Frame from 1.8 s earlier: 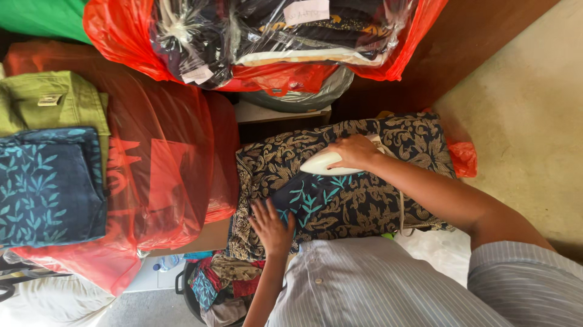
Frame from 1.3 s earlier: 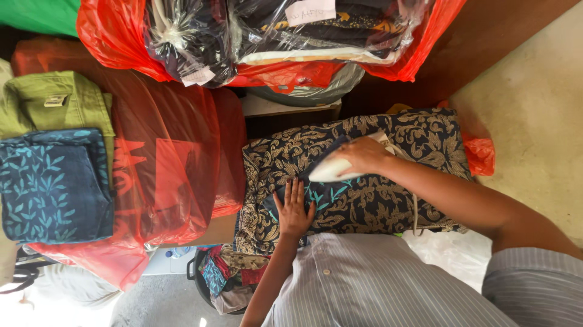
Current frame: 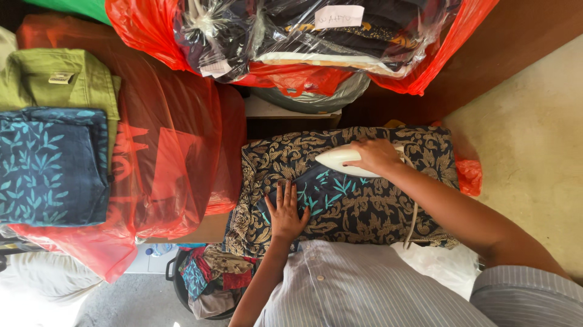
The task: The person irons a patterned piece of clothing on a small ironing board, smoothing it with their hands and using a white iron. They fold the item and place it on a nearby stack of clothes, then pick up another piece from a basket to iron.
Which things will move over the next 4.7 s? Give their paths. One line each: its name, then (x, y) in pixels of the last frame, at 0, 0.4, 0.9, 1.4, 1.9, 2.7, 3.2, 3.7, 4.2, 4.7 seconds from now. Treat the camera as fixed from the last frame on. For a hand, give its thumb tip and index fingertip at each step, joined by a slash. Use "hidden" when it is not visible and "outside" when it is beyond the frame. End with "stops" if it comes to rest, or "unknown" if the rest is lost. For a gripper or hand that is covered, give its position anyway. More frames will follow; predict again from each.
white iron: (357, 159) (362, 164) (345, 185) (414, 165) (421, 161) stops
navy cloth with teal leaf print: (319, 190) (319, 190) (319, 190) (319, 190) (319, 190) (321, 195) (328, 192) (324, 173) (316, 171) (322, 185)
left hand: (307, 207)/(291, 184) (294, 211)/(281, 190) (298, 222)/(270, 193) (285, 224)/(274, 201) (259, 225)/(267, 210) (262, 214)/(268, 207) (277, 205)/(279, 200) (304, 135)/(310, 134) (307, 220)/(320, 206) (298, 181)/(298, 183)
right hand: (344, 165)/(354, 147) (346, 169)/(355, 150) (332, 192)/(341, 174) (393, 162)/(412, 133) (322, 213)/(320, 187) (286, 234)/(281, 222) (297, 220)/(292, 216) (340, 141)/(333, 129) (340, 210)/(330, 208) (334, 176)/(331, 172)

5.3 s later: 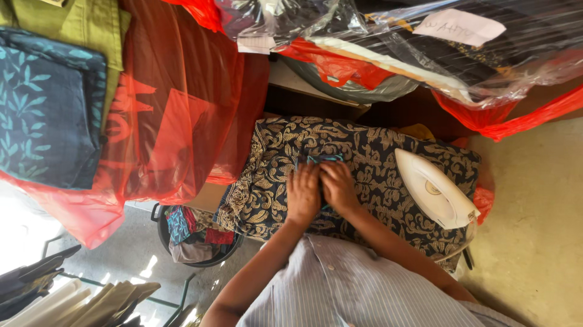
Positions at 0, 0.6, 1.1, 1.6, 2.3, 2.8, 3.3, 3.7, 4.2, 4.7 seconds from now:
white iron: (435, 189) (435, 189) (435, 189) (435, 189) (424, 188) (321, 190) (317, 214) (325, 195) (368, 187) (404, 180)
left hand: (315, 184)/(311, 163) (292, 202)/(283, 184) (298, 212)/(294, 211) (283, 214)/(287, 203) (316, 198)/(306, 174) (284, 205)/(276, 186) (283, 212)/(268, 188) (289, 211)/(270, 188) (286, 211)/(271, 189) (294, 216)/(284, 196)
right hand: (324, 178)/(320, 166) (314, 187)/(320, 161) (308, 208)/(310, 184) (309, 210)/(311, 186) (418, 179)/(435, 162) (309, 190)/(311, 172) (307, 222)/(302, 203) (315, 191)/(317, 174) (357, 172)/(365, 152) (334, 210)/(343, 186)

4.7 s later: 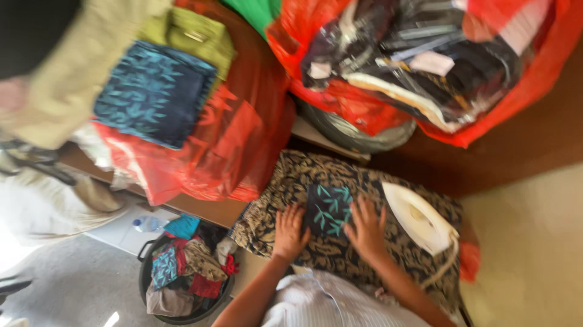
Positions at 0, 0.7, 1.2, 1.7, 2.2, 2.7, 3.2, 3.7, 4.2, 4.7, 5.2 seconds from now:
navy cloth with teal leaf print: (330, 211) (330, 211) (332, 204) (302, 191) (175, 73) (156, 84) (143, 106) stops
left hand: (308, 227)/(301, 206) (315, 221)/(303, 215) (313, 220)/(313, 219) (296, 202)/(296, 197) (104, 70)/(100, 41) (108, 104)/(100, 88) (113, 86)/(77, 50) (137, 96)/(123, 74) (129, 98)/(115, 77) (198, 183)/(201, 159) (287, 227)/(284, 204)
right hand: (345, 225)/(354, 204) (349, 231)/(357, 224) (344, 227)/(348, 212) (315, 209)/(300, 215) (176, 91)/(173, 54) (164, 113)/(165, 97) (124, 92)/(112, 58) (125, 117)/(136, 76) (157, 128)/(172, 87) (261, 187)/(274, 168) (296, 224)/(307, 205)

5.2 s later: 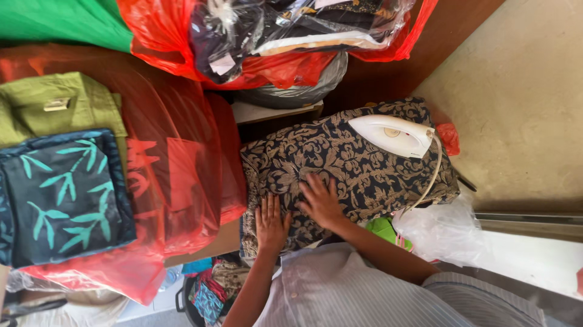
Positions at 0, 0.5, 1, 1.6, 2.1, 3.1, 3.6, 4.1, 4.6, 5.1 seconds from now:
long navy cloth with teal leaf print: (208, 301) (208, 301) (208, 301) (208, 301) (208, 301) (208, 301) (207, 296) outside outside (248, 318)
red and turquoise cloth bundle: hidden hidden hidden (216, 275) (216, 275) (216, 275) (215, 300) outside outside outside
left hand: (291, 213)/(277, 194) (299, 201)/(285, 182) (316, 225)/(295, 213) (303, 280)/(276, 284) (260, 284)/(232, 293) (273, 295)/(265, 302) (247, 299)/(246, 303) (219, 319)/outside outside (226, 322)/(221, 311)
right hand: (298, 205)/(299, 182) (364, 187)/(367, 163) (356, 194)/(352, 172) (295, 255)/(274, 238) (260, 289)/(228, 293) (233, 279)/(227, 284) (216, 289)/(213, 287) outside/(206, 322) outside outside

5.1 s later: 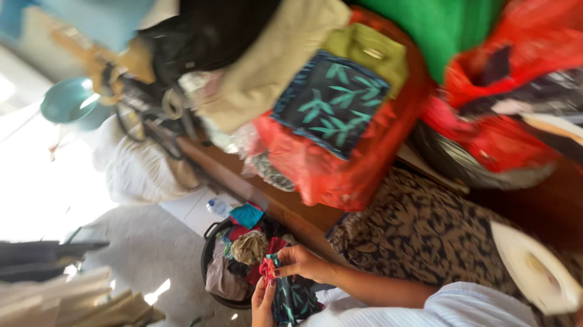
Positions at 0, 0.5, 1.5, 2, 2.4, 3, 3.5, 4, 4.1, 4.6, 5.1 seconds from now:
long navy cloth with teal leaf print: (293, 295) (359, 265) (493, 286) (448, 257) (435, 253) stops
red and turquoise cloth bundle: (269, 268) (344, 244) (456, 216) (456, 216) (428, 207) (395, 183) (384, 183) stops
left hand: (272, 282)/(273, 270) (337, 252)/(340, 245) (451, 248)/(466, 241) (451, 275)/(446, 257) (425, 203)/(433, 186) (404, 193)/(408, 173) (435, 239)/(433, 216) (411, 257)/(405, 230) (410, 258)/(403, 231) (420, 274)/(413, 251) (416, 277)/(416, 268)
right hand: (274, 276)/(272, 270) (399, 251)/(400, 244) (541, 280)/(539, 269) (513, 299)/(507, 282) (460, 257)/(467, 234) (462, 255)/(469, 234) (455, 256)/(462, 235) (486, 255)/(500, 233) (524, 255)/(544, 236) (537, 258)/(554, 246) (481, 284)/(482, 280)

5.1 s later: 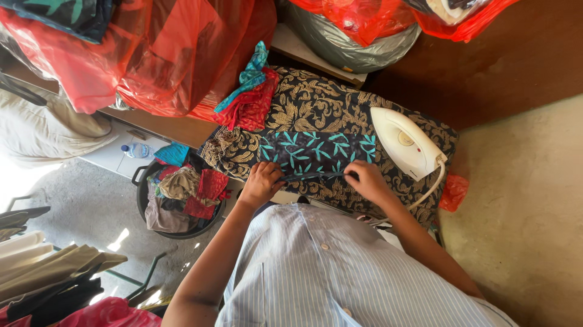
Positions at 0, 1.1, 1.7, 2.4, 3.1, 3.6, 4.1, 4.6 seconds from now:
white iron: (406, 143) (406, 143) (406, 143) (406, 143) (406, 143) (406, 143) (406, 143) (365, 159)
long navy cloth with teal leaf print: (316, 155) (304, 163) (305, 164) stops
left hand: (283, 182)/(282, 174) (200, 153)/(200, 148) (295, 162)/(292, 151) (272, 183)/(274, 179) (274, 176)/(275, 173) (311, 167)/(309, 147) (285, 165)/(277, 140) (285, 168)/(275, 156)
right hand: (345, 176)/(346, 173) (401, 171)/(400, 163) (329, 161)/(328, 151) (370, 184)/(368, 182) (384, 180)/(382, 178) (319, 169)/(322, 148) (392, 139)/(404, 120) (368, 159)/(373, 142)

